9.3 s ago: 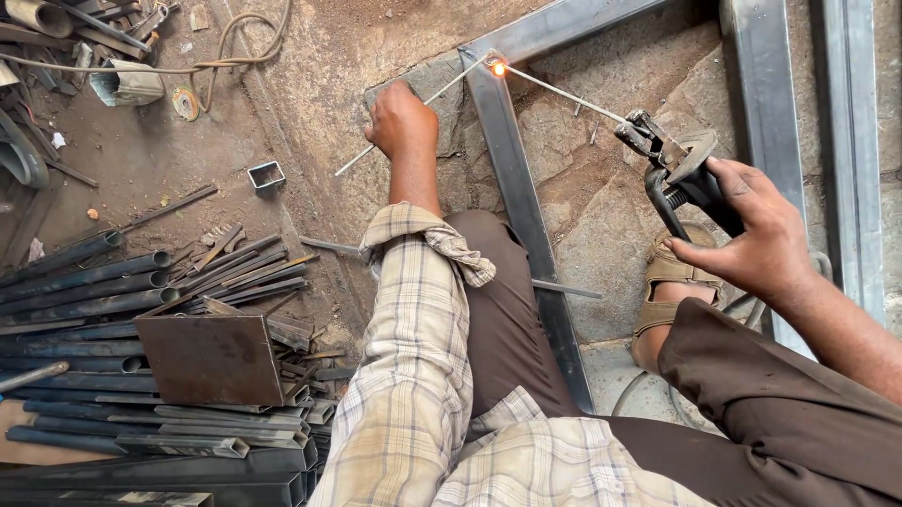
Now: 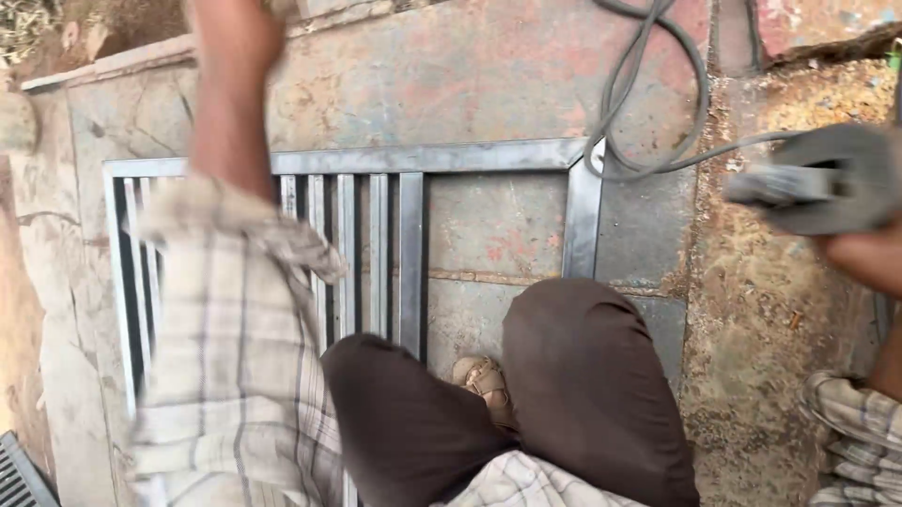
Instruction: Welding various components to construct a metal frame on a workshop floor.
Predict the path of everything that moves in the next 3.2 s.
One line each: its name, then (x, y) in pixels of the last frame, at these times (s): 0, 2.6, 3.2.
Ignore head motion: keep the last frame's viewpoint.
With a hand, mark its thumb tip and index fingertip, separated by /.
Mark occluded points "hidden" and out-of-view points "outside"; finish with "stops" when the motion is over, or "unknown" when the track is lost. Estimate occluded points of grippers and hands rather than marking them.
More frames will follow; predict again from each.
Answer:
thin grey welding rod: hidden (343, 424) (358, 481)
left hand: (292, 7)/(262, 1) (339, 409)/(341, 418) (352, 468)/(354, 473)
right hand: (764, 219)/(763, 188) (311, 218)/(278, 210) (262, 297)/(256, 290)

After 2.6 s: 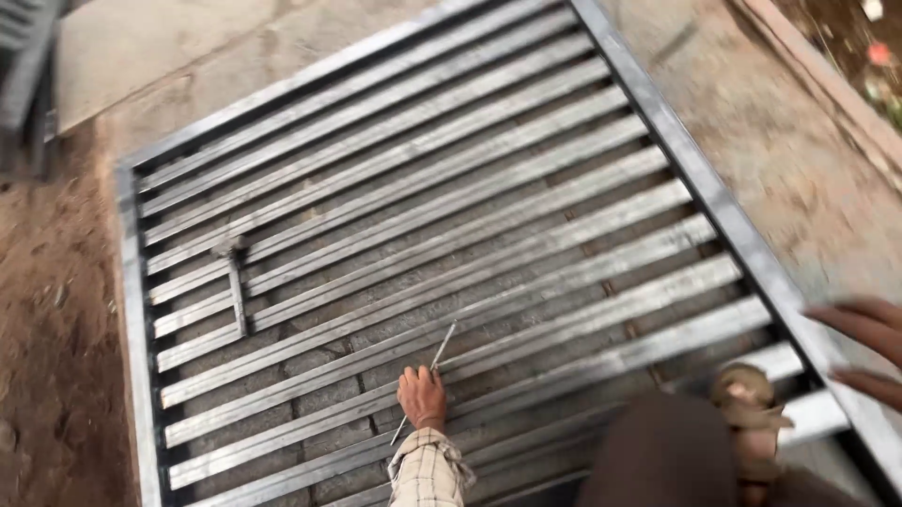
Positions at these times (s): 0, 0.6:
thin grey welding rod: (424, 382) (365, 427)
left hand: (438, 369)/(429, 376) (375, 411)/(369, 415)
right hand: (815, 363)/(784, 298) (679, 334)/(647, 296)

